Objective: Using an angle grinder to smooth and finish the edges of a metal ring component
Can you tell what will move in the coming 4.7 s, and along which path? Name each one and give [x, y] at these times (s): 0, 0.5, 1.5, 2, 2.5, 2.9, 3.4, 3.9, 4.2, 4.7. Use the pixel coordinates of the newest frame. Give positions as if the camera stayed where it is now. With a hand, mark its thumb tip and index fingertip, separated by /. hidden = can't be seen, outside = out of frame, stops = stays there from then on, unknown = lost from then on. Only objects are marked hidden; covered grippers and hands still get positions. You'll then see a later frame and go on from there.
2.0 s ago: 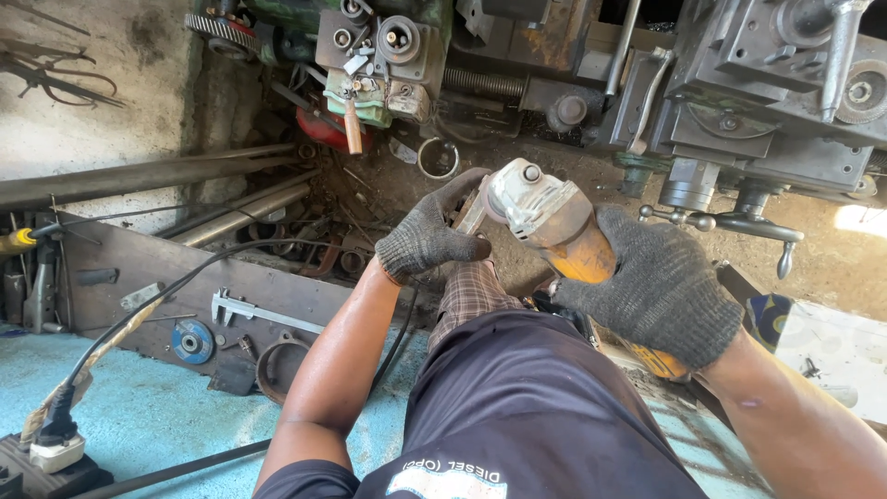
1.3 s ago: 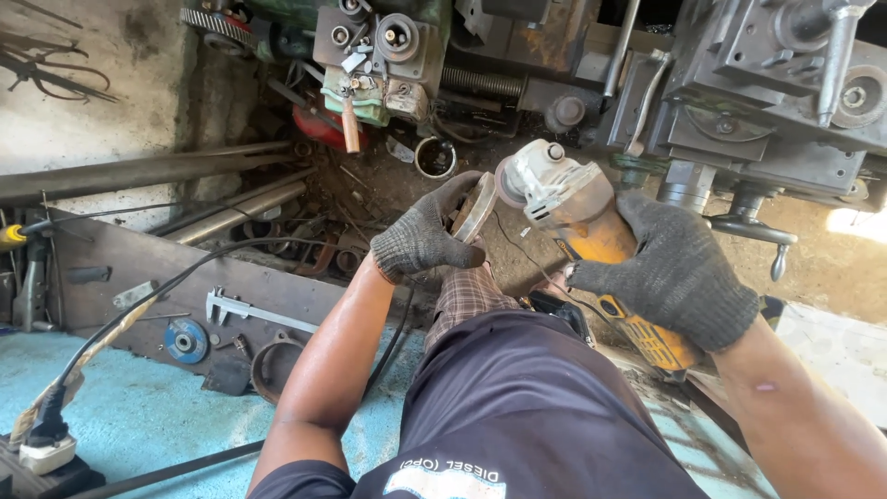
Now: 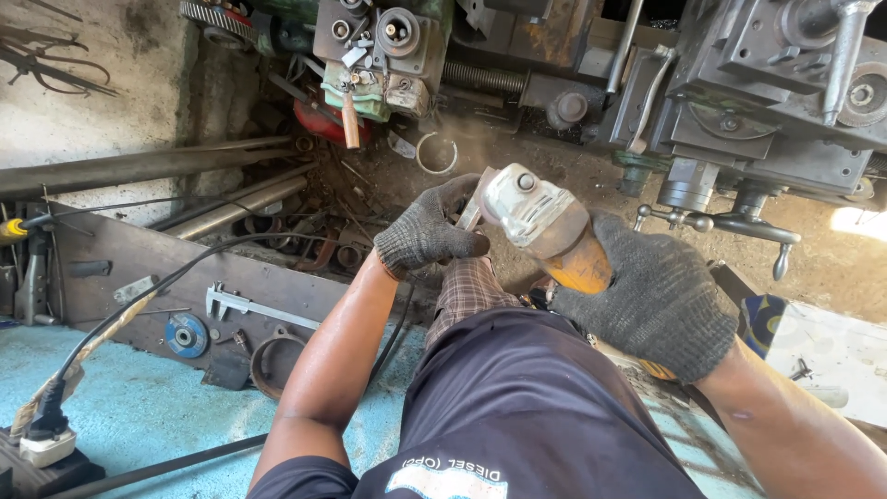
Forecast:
orange angle grinder: [574, 256] [569, 258] [578, 242] [579, 248] [570, 259] [573, 252] [615, 220] [613, 212] [604, 206] [566, 212]
silver metal ring: [473, 204] [471, 204] [471, 210] [474, 208] [471, 210] [470, 209] [468, 189] [450, 170] [443, 188] [438, 180]
left hand: [490, 246]/[500, 177] [489, 246]/[498, 182] [484, 254]/[491, 171] [492, 248]/[497, 174] [491, 250]/[499, 185] [489, 253]/[494, 182] [491, 236]/[458, 143] [432, 162]/[450, 155] [405, 159]/[422, 152] [401, 153]/[398, 184]
right hand: [555, 291]/[585, 217] [552, 284]/[573, 214] [553, 281]/[590, 244] [554, 285]/[594, 239] [549, 291]/[581, 224] [550, 292]/[587, 233] [578, 249]/[632, 220] [578, 240]/[619, 195] [571, 235]/[608, 192] [529, 245]/[576, 183]

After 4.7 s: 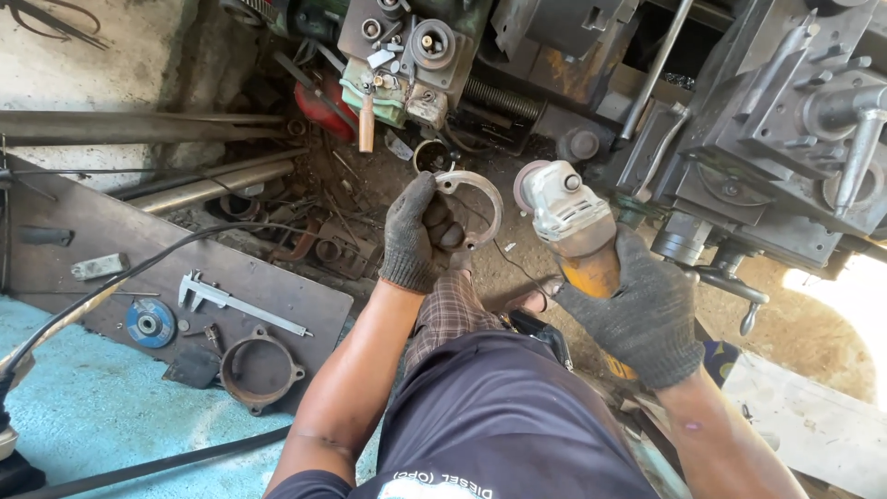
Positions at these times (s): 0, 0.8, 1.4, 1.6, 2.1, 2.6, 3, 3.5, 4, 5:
orange angle grinder: [592, 263] [578, 260] [566, 277] [594, 277] [631, 290] [615, 286] [614, 287] [617, 271] [596, 286] [615, 277]
silver metal ring: [464, 209] [462, 233] [431, 189] [421, 181] [477, 219] [493, 209] [499, 212] [501, 239] [477, 177] [467, 170]
left hand: [431, 176]/[422, 207] [450, 178]/[432, 199] [376, 157]/[393, 179] [361, 172]/[396, 173] [444, 195]/[473, 203] [461, 197]/[472, 167] [469, 198]/[479, 169] [489, 208]/[510, 190] [450, 174]/[446, 147] [437, 162]/[458, 143]
right hand: [551, 291]/[603, 235] [556, 271]/[580, 214] [538, 302]/[576, 234] [558, 293]/[602, 242] [594, 311]/[645, 273] [580, 307]/[629, 265] [585, 305]/[630, 258] [597, 303]/[636, 237] [565, 311]/[611, 267] [584, 297]/[630, 263]

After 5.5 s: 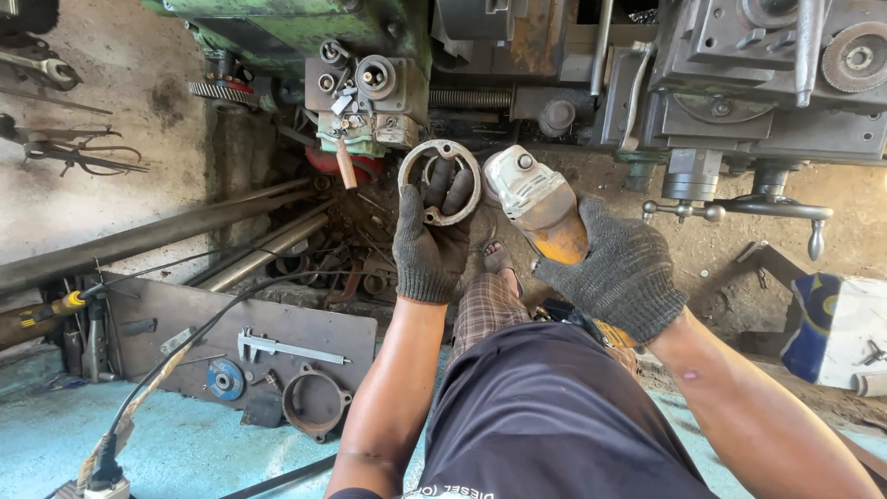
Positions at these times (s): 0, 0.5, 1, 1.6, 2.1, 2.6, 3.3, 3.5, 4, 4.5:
orange angle grinder: [559, 233] [563, 225] [552, 240] [607, 239] [581, 240] [564, 238] [557, 228] [552, 247] [604, 238] [581, 244]
silver metal ring: [439, 182] [453, 214] [431, 199] [415, 210] [444, 199] [449, 194] [442, 202] [436, 193] [420, 204] [443, 216]
left hand: [410, 189]/[423, 161] [423, 193]/[452, 180] [398, 185]/[421, 175] [416, 221]/[416, 176] [427, 200]/[428, 174] [430, 200]/[433, 179] [414, 186]/[436, 180] [408, 190]/[422, 182] [409, 208]/[418, 188] [416, 200]/[413, 184]
right hand: [528, 262]/[574, 217] [546, 260]/[575, 195] [526, 279]/[563, 212] [582, 268]/[626, 231] [548, 271]/[594, 227] [537, 265]/[582, 229] [530, 268]/[580, 187] [523, 284]/[565, 210] [578, 261]/[622, 239] [564, 272]/[595, 218]

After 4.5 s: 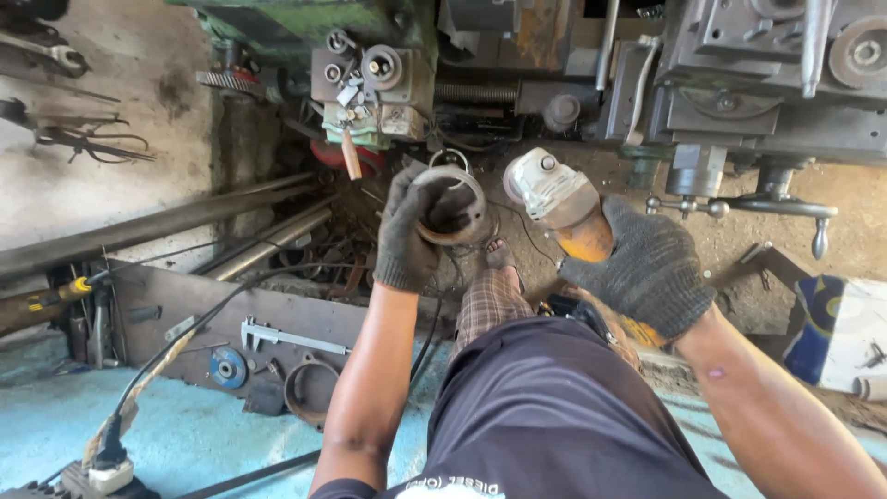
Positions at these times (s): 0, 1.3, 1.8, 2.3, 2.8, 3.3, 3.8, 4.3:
orange angle grinder: [583, 233] [614, 175] [549, 170] [571, 189] [581, 201] [547, 215] [466, 213] [762, 169]
silver metal ring: [446, 205] [461, 193] [261, 389] [251, 389] [251, 387] [258, 384] [267, 382] [279, 378]
rusty ring housing with three lugs: [313, 388] [313, 388] [313, 388] [313, 388] [313, 388] [255, 467] outside [196, 267]
left hand: [420, 189]/[416, 173] [440, 186]/[436, 174] [233, 406]/[240, 395] [224, 421]/[226, 397] [228, 417]/[227, 392] [182, 425]/[194, 434] [187, 378]/[202, 390] [78, 376]/[132, 354]
right hand: [565, 261]/[598, 208] [582, 203]/[617, 178] [543, 201]/[572, 163] [558, 219]/[595, 193] [564, 229]/[603, 209] [508, 250]/[523, 206] [461, 250]/[460, 187] [696, 194]/[746, 164]

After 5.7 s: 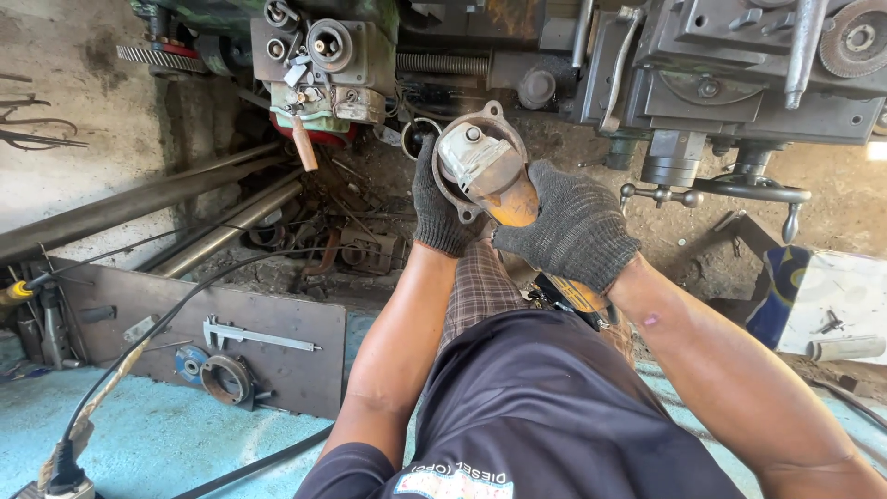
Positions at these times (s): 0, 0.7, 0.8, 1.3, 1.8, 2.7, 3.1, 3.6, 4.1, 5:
orange angle grinder: [511, 200] [504, 207] [509, 200] [536, 212] [511, 234] [509, 237] [515, 240] [524, 216] [523, 231] [520, 224]
rusty ring housing with three lugs: [478, 161] [472, 163] [472, 167] [459, 171] [468, 178] [471, 181] stops
left hand: [432, 128]/[472, 120] [429, 136]/[463, 129] [429, 139]/[463, 131] [411, 151]/[464, 138] [422, 153]/[463, 152] [430, 157]/[471, 154] [434, 156]/[468, 154] [419, 173]/[453, 154] [422, 159]/[459, 151] [423, 160]/[458, 155]
right hand: [483, 238]/[526, 197] [480, 242]/[521, 200] [485, 238]/[526, 197] [510, 249]/[549, 199] [484, 267]/[528, 226] [482, 272]/[523, 224] [490, 274]/[521, 207] [498, 251]/[533, 209] [498, 269]/[532, 218] [490, 260]/[526, 216]

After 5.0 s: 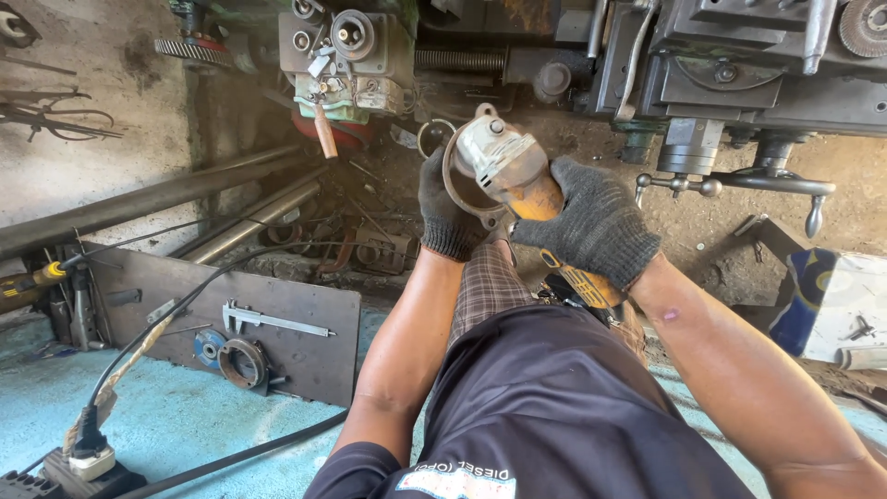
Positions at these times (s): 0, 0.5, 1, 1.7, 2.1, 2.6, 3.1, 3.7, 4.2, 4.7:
orange angle grinder: [535, 195] [543, 196] [537, 206] [530, 202] [530, 212] [532, 212] [544, 203] [531, 219] [535, 208] [534, 208]
left hand: [440, 137]/[474, 134] [431, 148]/[464, 133] [435, 143]/[471, 133] [446, 142]/[481, 134] [444, 135]/[477, 127] [450, 137]/[480, 131] [426, 133]/[466, 123] [446, 145]/[488, 137] [461, 137]/[498, 135] [456, 132]/[495, 127]
right hand: [505, 230]/[541, 190] [513, 226]/[547, 188] [511, 241]/[547, 196] [502, 235]/[539, 190] [504, 246]/[539, 188] [505, 248]/[542, 191] [517, 243]/[549, 193] [507, 256]/[541, 204] [507, 245]/[540, 191] [508, 243]/[537, 184]

